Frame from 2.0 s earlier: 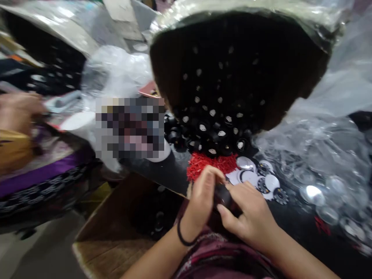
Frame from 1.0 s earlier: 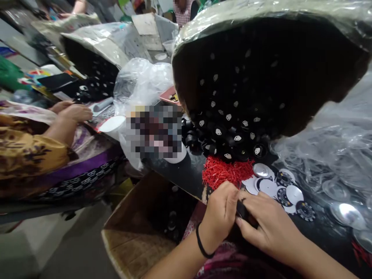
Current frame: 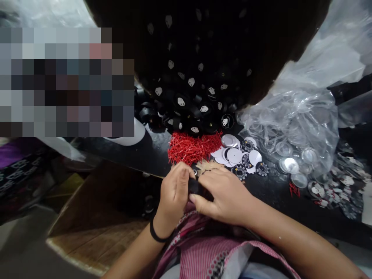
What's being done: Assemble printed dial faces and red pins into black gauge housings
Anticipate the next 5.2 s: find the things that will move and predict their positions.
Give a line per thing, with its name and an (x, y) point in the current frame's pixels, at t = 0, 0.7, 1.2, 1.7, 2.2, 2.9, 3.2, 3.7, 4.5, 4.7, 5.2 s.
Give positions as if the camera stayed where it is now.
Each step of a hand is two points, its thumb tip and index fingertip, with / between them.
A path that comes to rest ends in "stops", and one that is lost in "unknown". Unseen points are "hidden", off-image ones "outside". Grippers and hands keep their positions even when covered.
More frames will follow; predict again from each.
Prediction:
black gauge housing: hidden (176, 128) (197, 132) (194, 131) (217, 160) (219, 173) (214, 170) (185, 166) (202, 162) (204, 163) (203, 159)
printed dial face: hidden hidden (241, 158) (232, 158) (228, 163) (220, 177) (207, 173) (186, 166) (202, 163) (204, 164) (203, 159)
left hand: (182, 172)/(191, 184) (176, 150)/(178, 141) (197, 137)/(195, 128) (195, 136)/(194, 128) (210, 157)/(217, 154) (220, 178)/(220, 166) (218, 176)/(217, 164) (191, 167)/(189, 158) (204, 164)/(205, 157) (205, 166)/(206, 160) (207, 163)/(203, 152)
right hand: (188, 201)/(198, 193) (186, 200)/(195, 201) (236, 157)/(236, 150) (234, 159)/(229, 155) (233, 159)/(232, 156) (225, 171)/(225, 168) (222, 173)/(220, 173) (216, 161)/(214, 162) (218, 166)/(221, 171) (220, 166)/(222, 172) (220, 168)/(219, 174)

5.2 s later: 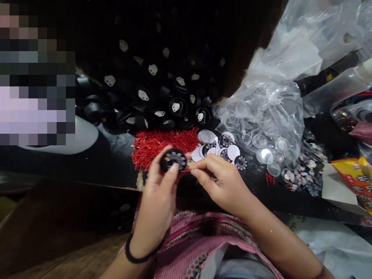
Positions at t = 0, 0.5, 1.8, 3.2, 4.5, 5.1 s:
black gauge housing: (173, 160) (186, 166) (189, 170) (201, 178) hidden hidden
black gauge housing: (133, 122) (133, 122) (133, 122) (133, 122) (130, 120) (180, 162)
printed dial face: (174, 160) (188, 167) (190, 170) hidden hidden hidden
clear round gauge cover: hidden hidden (261, 139) (203, 178) hidden hidden
left hand: (179, 165)/(174, 152) (189, 172)/(186, 163) (199, 167)/(193, 162) (202, 176)/(204, 161) (135, 119)/(130, 112) (167, 154)/(182, 148)
right hand: (193, 169)/(193, 175) (195, 171)/(198, 180) (255, 142)/(256, 132) (201, 168)/(191, 162) (211, 162)/(210, 158) (215, 149)/(214, 150)

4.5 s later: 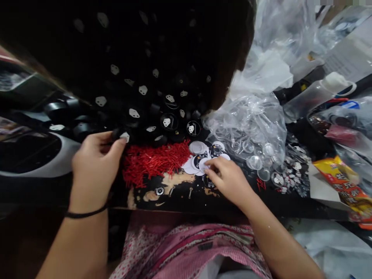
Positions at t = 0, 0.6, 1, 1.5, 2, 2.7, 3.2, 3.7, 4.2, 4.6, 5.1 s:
black gauge housing: (120, 138) (172, 175) (175, 176) (187, 179) (183, 197) (143, 189) (149, 179) (154, 177) (173, 178) (172, 184) (178, 179)
printed dial face: (206, 165) (204, 162) (195, 177) (191, 182) (185, 197) (144, 188) (150, 179) (155, 177) (175, 180) (176, 187) (181, 183)
red pointer pin: hidden hidden hidden hidden hidden hidden (182, 170) (168, 184) (176, 183) (179, 182) (183, 181)
left hand: (125, 137)/(120, 130) (159, 169)/(174, 162) (162, 170)/(176, 160) (186, 182)/(186, 169) (184, 198)/(184, 185) (144, 187)/(146, 179) (152, 178)/(157, 171) (158, 178)/(159, 168) (175, 185)/(173, 173) (176, 188)/(174, 178) (176, 188)/(175, 174)
right hand: (203, 172)/(202, 168) (206, 160)/(204, 161) (199, 174)/(198, 167) (192, 174)/(197, 173) (197, 194)/(184, 184) (176, 169)/(177, 167) (183, 170)/(181, 169) (172, 182)/(178, 185) (180, 182)/(183, 188) (181, 187)/(188, 196) (182, 181)/(182, 182)

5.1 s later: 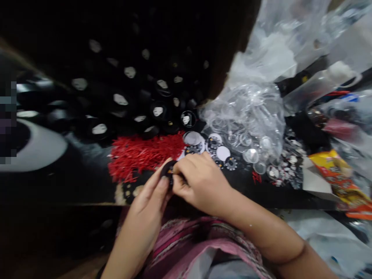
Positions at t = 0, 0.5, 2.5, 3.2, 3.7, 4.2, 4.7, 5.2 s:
black gauge housing: (99, 129) (99, 129) (74, 131) (169, 178) (179, 169) (182, 177) (147, 183) (149, 176)
printed dial face: hidden hidden (197, 168) (188, 153) (180, 172) (181, 179) (145, 184) (146, 177)
left hand: (167, 183)/(167, 168) (173, 175)/(172, 164) (91, 134)/(60, 111) (151, 170)/(170, 166) (172, 169)/(176, 157) (181, 180)/(183, 166) (142, 183)/(149, 174) (144, 176)/(157, 169)
right hand: (174, 175)/(174, 176) (243, 139)/(243, 132) (190, 168)/(188, 167) (192, 153)/(195, 153) (182, 162)/(183, 165) (184, 176)/(187, 171) (171, 163)/(176, 162) (171, 174)/(174, 173)

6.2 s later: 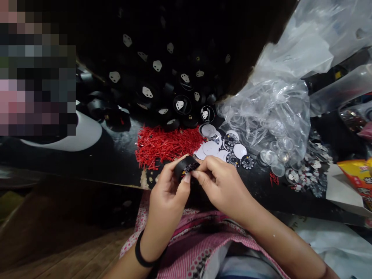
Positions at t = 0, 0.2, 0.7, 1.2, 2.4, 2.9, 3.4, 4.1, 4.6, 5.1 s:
black gauge housing: (187, 167) (189, 166) (188, 166) hidden (212, 172) (204, 178) hidden hidden hidden hidden
black gauge housing: hidden hidden hidden hidden hidden hidden hidden hidden (178, 165) (189, 159)
printed dial face: hidden hidden hidden hidden hidden hidden hidden (211, 148) (206, 147) (206, 158)
clear round gauge cover: hidden hidden (274, 155) (272, 155) (217, 174) hidden hidden hidden hidden hidden
right hand: (195, 172)/(200, 181) (195, 173)/(202, 181) (195, 167)/(194, 168) (269, 159)/(269, 147) (221, 169)/(211, 161) (205, 156)/(208, 174) (190, 172)/(193, 179) (212, 151)/(213, 139) (210, 155)/(204, 149) (210, 154)/(209, 152)

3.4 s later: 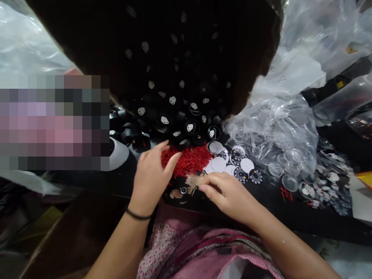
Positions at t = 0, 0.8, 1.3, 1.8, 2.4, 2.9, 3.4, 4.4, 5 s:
black gauge housing: hidden hidden (189, 182) (198, 176) (209, 176) (211, 188) (178, 184) (199, 176) (197, 181)
printed dial face: hidden (218, 163) (213, 164) (213, 174) (212, 177) (211, 189) (179, 184) (200, 177) (200, 184)
right hand: (199, 188)/(202, 194) (219, 166)/(220, 155) (217, 171)/(212, 165) (217, 170)/(216, 168) (214, 171)/(221, 175) (217, 186)/(216, 178) (199, 170)/(201, 169) (205, 181)/(208, 187) (204, 187)/(209, 197)

